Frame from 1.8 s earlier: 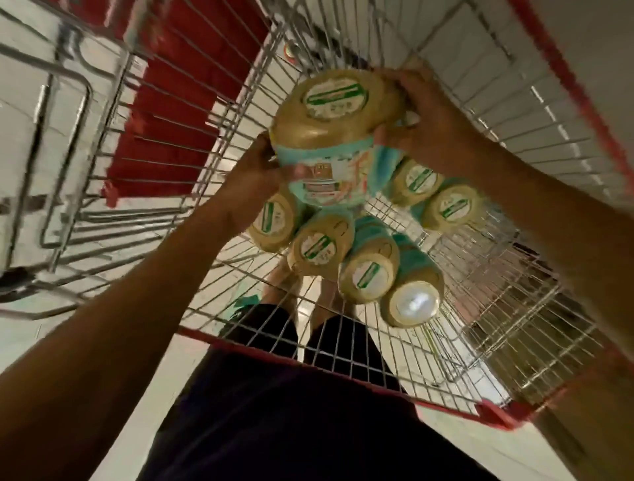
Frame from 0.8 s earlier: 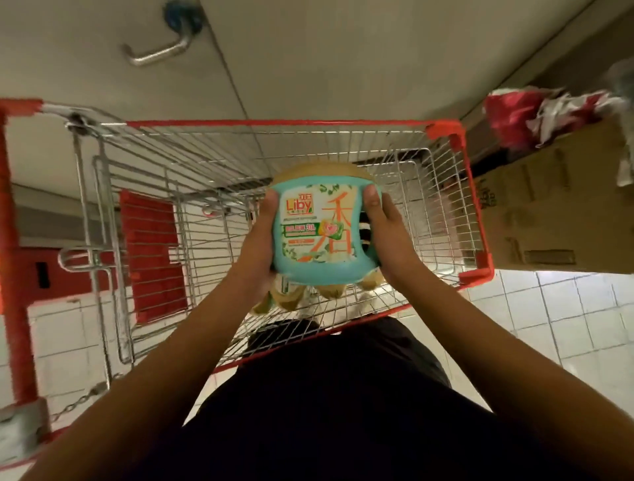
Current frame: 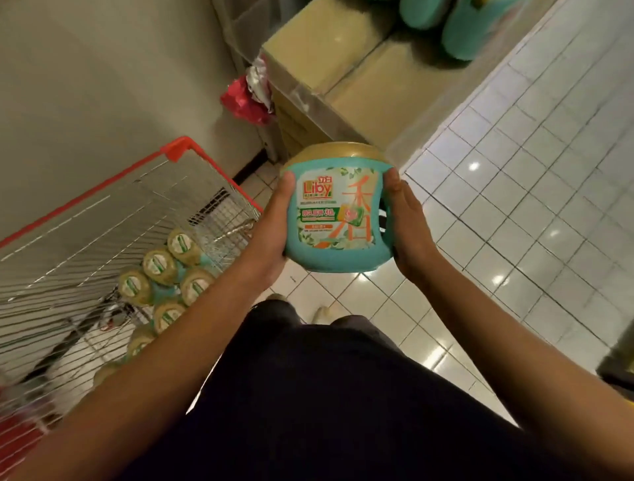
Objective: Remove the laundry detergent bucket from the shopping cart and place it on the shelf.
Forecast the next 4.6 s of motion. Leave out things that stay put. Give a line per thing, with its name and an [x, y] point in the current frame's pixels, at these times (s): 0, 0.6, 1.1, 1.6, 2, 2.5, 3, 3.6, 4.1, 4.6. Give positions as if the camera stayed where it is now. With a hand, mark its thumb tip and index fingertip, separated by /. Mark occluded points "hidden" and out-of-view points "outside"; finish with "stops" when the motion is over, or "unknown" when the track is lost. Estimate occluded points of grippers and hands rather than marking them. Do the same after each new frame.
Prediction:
teal detergent bucket with gold lid: [338, 208] [403, 120] [365, 75] outside outside outside outside outside outside hidden
left hand: [287, 172]/[320, 182] [402, 31]/[420, 53] outside/[375, 3] outside outside outside outside outside [188, 304]/[188, 284] outside
right hand: [390, 174]/[370, 188] [502, 32]/[468, 63] outside outside outside outside outside outside [239, 119]/[242, 140] [215, 291]/[225, 303]

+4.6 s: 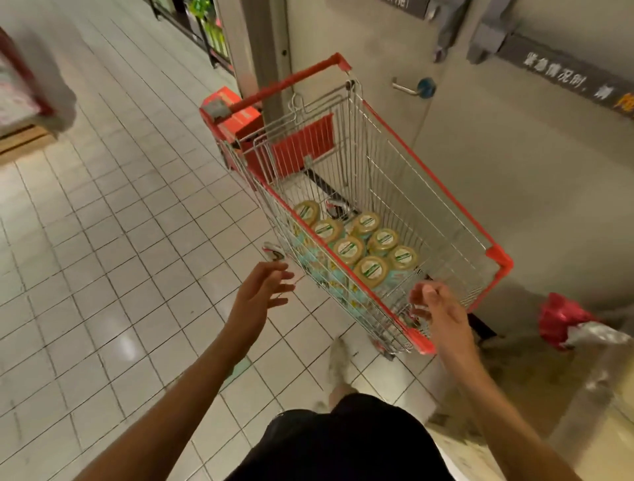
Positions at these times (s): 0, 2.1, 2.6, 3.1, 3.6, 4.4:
teal detergent bucket with gold lid: [366, 225] [362, 224] [351, 220] [356, 199] [372, 157] [398, 164]
left hand: [276, 270]/[289, 268] [348, 231]/[351, 236] [339, 208]/[343, 217] [339, 186]/[345, 202] [357, 135]/[363, 154] [405, 132]/[406, 157]
right hand: [426, 290]/[413, 296] [370, 230]/[369, 213] [356, 237]/[367, 229] [355, 208]/[363, 205] [397, 153]/[387, 168] [432, 180]/[417, 187]

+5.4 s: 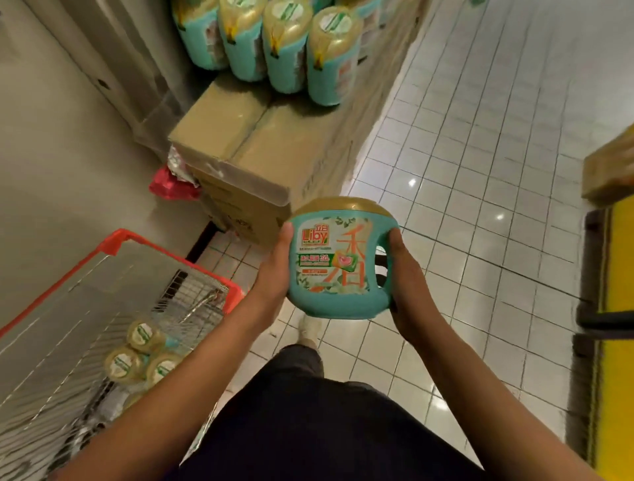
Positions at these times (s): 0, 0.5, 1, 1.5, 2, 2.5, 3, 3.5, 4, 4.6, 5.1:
teal detergent bucket with gold lid: [340, 259] [373, 149] [329, 109] [269, 86] outside outside outside outside outside outside hidden
left hand: [290, 223]/[322, 235] [336, 103]/[361, 121] [288, 73]/[313, 88] [230, 47]/[240, 78] outside outside outside [225, 10]/[207, 7] [251, 63]/[252, 74] [380, 239]/[369, 236] [430, 381]/[417, 365]
right hand: [396, 230]/[367, 239] [423, 112]/[396, 132] [358, 58]/[340, 81] [285, 12]/[273, 48] outside outside outside outside outside [341, 126]/[347, 130] [341, 242]/[347, 249]

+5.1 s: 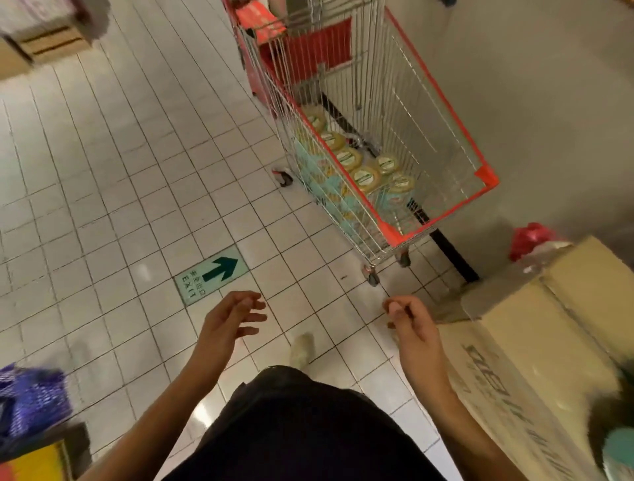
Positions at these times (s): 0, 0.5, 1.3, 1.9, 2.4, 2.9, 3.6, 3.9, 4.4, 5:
teal detergent bucket with gold lid: [386, 166] [386, 166] [386, 166] [386, 166] [385, 164] [375, 161] [369, 147] [373, 131] [380, 79] [389, 120]
left hand: [245, 298]/[261, 296] [251, 203]/[263, 203] [282, 79]/[289, 85] [346, 83]/[349, 82] [362, 160]/[358, 165] [362, 153]/[365, 160] [364, 127]/[367, 141] [360, 111]/[366, 129] [376, 53]/[380, 68] [411, 85]/[400, 113]
right hand: [394, 305]/[384, 305] [373, 233]/[362, 228] [396, 76]/[389, 76] [397, 127]/[396, 126] [391, 170]/[398, 158] [372, 173]/[391, 156] [382, 144]/[379, 150] [391, 122]/[381, 131] [408, 80]/[390, 90] [413, 134]/[396, 138]

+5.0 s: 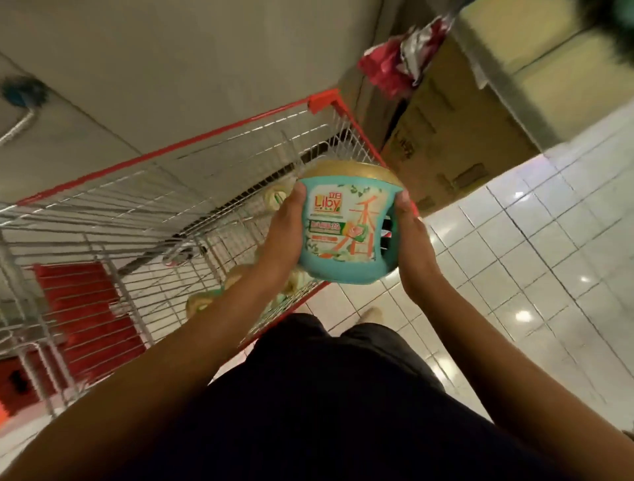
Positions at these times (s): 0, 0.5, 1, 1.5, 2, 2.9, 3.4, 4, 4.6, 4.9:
teal detergent bucket with gold lid: [348, 222] [618, 277] outside outside outside outside outside outside outside outside
left hand: [299, 186]/[330, 205] [611, 220]/[621, 244] outside outside outside outside outside outside outside outside
right hand: [405, 193]/[369, 213] outside outside outside outside outside outside outside outside outside

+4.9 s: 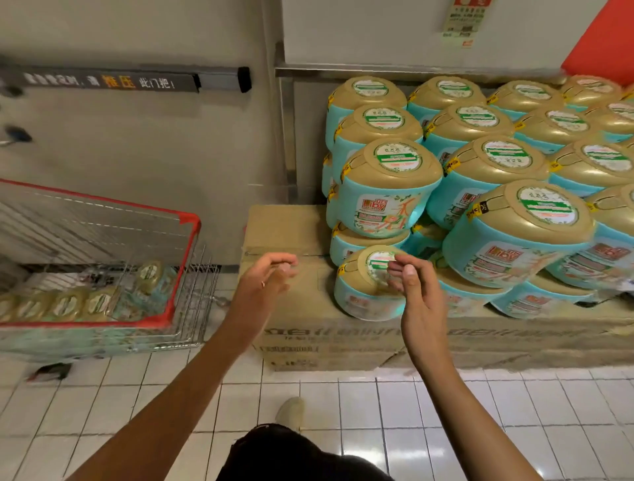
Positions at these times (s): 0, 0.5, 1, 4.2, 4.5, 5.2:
teal detergent bucket with gold lid: [153, 281] [153, 281] [153, 281] [135, 284] [133, 272] [51, 211]
left hand: [287, 263]/[297, 261] outside/[175, 472] outside unknown
right hand: [410, 266]/[395, 258] [313, 410]/[301, 415] [92, 443]/[89, 454] [151, 273]/[145, 274] [151, 263]/[143, 267] [64, 203]/[69, 215]

